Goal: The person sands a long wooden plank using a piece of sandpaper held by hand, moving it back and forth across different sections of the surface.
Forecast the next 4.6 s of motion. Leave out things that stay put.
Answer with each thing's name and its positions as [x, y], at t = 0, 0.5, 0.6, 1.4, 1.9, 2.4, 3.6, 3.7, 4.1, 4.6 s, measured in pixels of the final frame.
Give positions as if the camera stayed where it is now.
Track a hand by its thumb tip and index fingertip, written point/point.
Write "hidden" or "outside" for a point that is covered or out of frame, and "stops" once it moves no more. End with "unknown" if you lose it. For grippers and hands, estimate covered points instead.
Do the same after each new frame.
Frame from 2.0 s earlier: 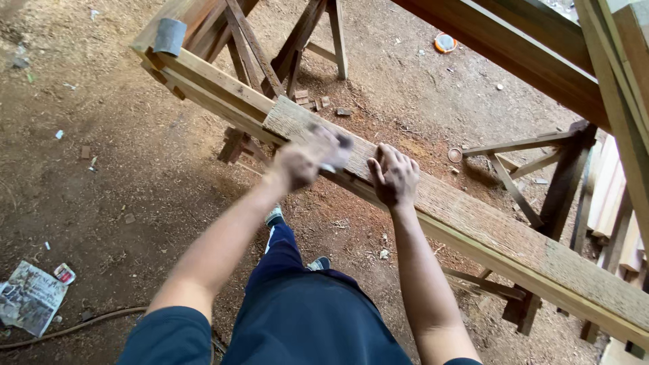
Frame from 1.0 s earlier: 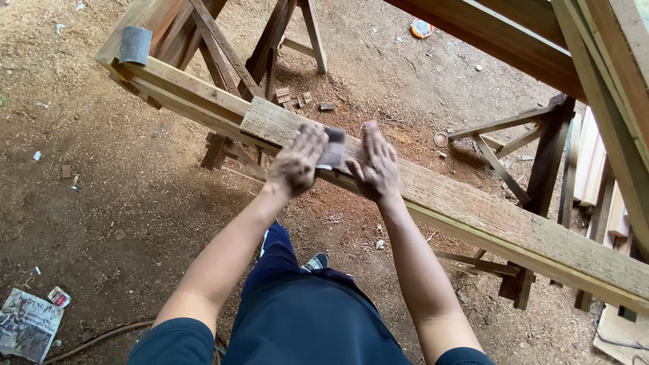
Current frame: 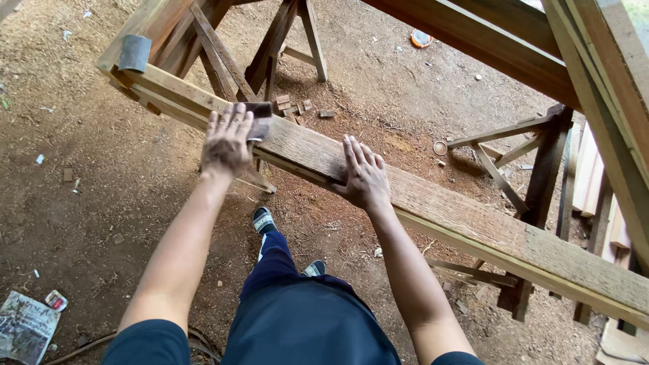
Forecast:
dark folded sandpaper: [255, 122] [254, 114] [278, 128] [316, 149] [274, 132] [292, 139] [280, 140] [282, 142] [297, 148] [314, 164]
left hand: [255, 133]/[258, 107] [254, 127]/[254, 102] [261, 138]/[268, 113] [304, 161]/[318, 144] [263, 140]/[278, 123] [276, 144]/[290, 132] [272, 154]/[279, 134] [275, 154]/[281, 134] [283, 158]/[301, 145] [306, 172]/[317, 159]
right hand: [325, 184]/[353, 135] [323, 184]/[352, 133] [325, 187]/[352, 137] [323, 189]/[353, 136] [323, 186]/[355, 140] [355, 154]/[369, 148] [361, 160]/[369, 159] stops

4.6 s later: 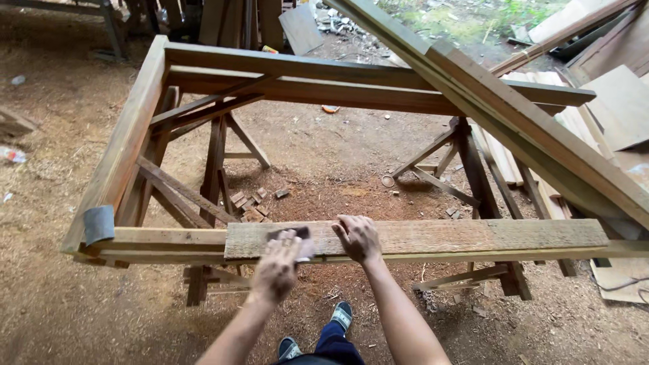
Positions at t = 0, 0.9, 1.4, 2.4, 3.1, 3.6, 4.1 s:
dark folded sandpaper: [293, 243] [308, 246] [276, 253] [291, 248] [323, 233] [302, 224] [419, 228]
left hand: [289, 254]/[294, 237] [298, 253]/[309, 239] [268, 263]/[273, 241] [274, 255]/[282, 233] [313, 264]/[304, 252] [271, 263]/[265, 201] [283, 262]/[280, 202]
right hand: [333, 224]/[339, 221] [337, 226]/[341, 209] [341, 221]/[343, 212] [338, 215]/[342, 210] [286, 232]/[287, 209] [279, 270]/[287, 212] [412, 220]/[401, 220]

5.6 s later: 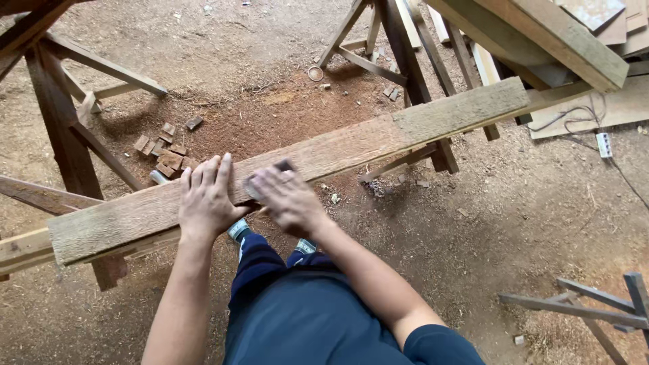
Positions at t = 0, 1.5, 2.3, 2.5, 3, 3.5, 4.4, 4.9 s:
dark folded sandpaper: [271, 179] [285, 182] [322, 164] [272, 184] [230, 200] [241, 200] [264, 170] [247, 189]
left hand: [258, 209]/[225, 151] [275, 209]/[252, 171] [230, 231]/[198, 194] [224, 221]/[196, 192] [222, 216]/[191, 190] [211, 234]/[164, 182] [217, 234]/[170, 184] [178, 190]/[180, 193]
right hand: [265, 201]/[260, 174] [276, 204]/[267, 177] [302, 180]/[294, 155] [267, 203]/[260, 179] [229, 232]/[213, 207] [248, 218]/[229, 200] [249, 203]/[237, 180] [250, 215]/[233, 194]

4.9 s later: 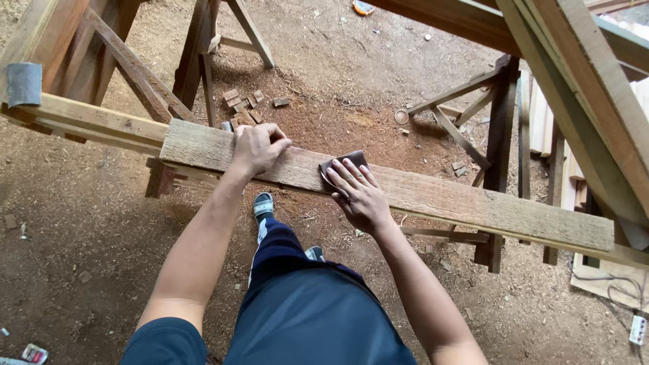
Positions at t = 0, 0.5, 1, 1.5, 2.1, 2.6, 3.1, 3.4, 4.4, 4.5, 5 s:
dark folded sandpaper: [344, 171] [347, 174] [348, 170] [272, 163] [271, 156] [271, 146] [313, 175] [316, 162] [464, 191] [434, 186] [520, 208]
left hand: [287, 140]/[284, 144] [264, 149]/[266, 141] [227, 110]/[226, 111] [183, 74]/[155, 44] [220, 102]/[221, 118] [210, 95]/[216, 99] [198, 124]/[197, 102] [226, 165]/[224, 110] [323, 194]/[326, 146] [351, 220]/[367, 177] [449, 232]/[459, 192]
right hand: [333, 194]/[330, 168] [334, 197]/[334, 169] [336, 194]/[335, 169] [258, 185]/[260, 157] [251, 174]/[259, 151] [252, 168]/[259, 145] [292, 175]/[294, 156] [304, 170]/[304, 152] [451, 196]/[444, 180] [422, 198]/[423, 181] [527, 214]/[517, 200]

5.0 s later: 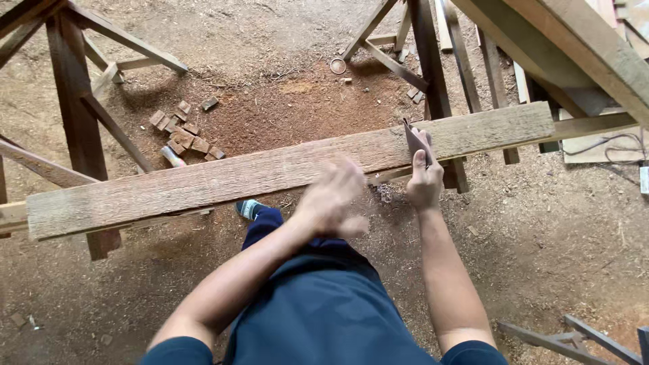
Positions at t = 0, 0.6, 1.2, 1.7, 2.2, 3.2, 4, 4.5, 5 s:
dark folded sandpaper: [418, 144] [421, 144] [461, 165] [359, 173] [257, 155] [133, 147] [79, 161] [146, 146] [140, 154]
long rough wooden plank: [304, 164] [304, 164] [304, 164] [304, 164] [304, 164] [266, 169] [293, 137] [280, 153] [278, 155]
left hand: [356, 201]/[344, 159] [375, 234]/[373, 194] [355, 128]/[324, 104] [337, 177]/[338, 133] [259, 156]/[248, 145] [129, 159]/[132, 169] [123, 163]/[121, 165] [118, 163]/[118, 171] [135, 168]/[133, 176]
right hand: [423, 149]/[416, 134] [437, 147]/[414, 152] [493, 177]/[479, 159] [372, 186]/[363, 165] [438, 143]/[444, 130] [376, 170]/[369, 132] [386, 115]/[405, 83] [384, 138]/[406, 114] [386, 134]/[405, 119]

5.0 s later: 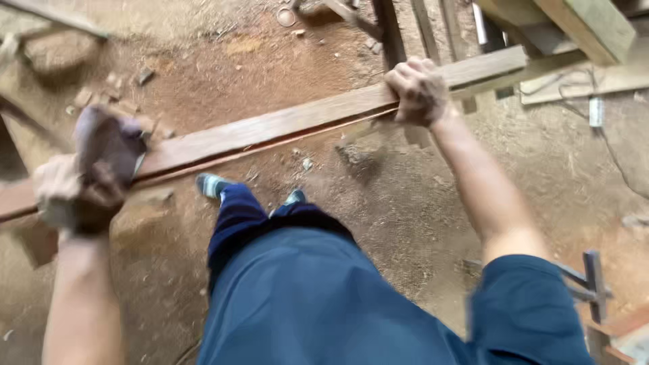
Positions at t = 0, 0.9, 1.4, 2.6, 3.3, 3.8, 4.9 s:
dark folded sandpaper: [110, 145] [143, 135] [147, 127] [295, 129] [303, 126] [291, 135] [269, 145]
long rough wooden plank: [266, 133] [271, 155] [267, 146] [248, 148] stops
left hand: [107, 162]/[106, 172] [125, 129]/[129, 150] [136, 145]/[135, 176] [217, 201]/[173, 160] [89, 209]/[65, 193] [101, 175]/[86, 163] [173, 165]/[151, 133]
right hand: [381, 102]/[401, 85] [381, 104]/[391, 93] [328, 162]/[334, 108] [300, 158]/[299, 130] [292, 132]/[278, 125] [288, 137]/[276, 134] [278, 150]/[256, 136]

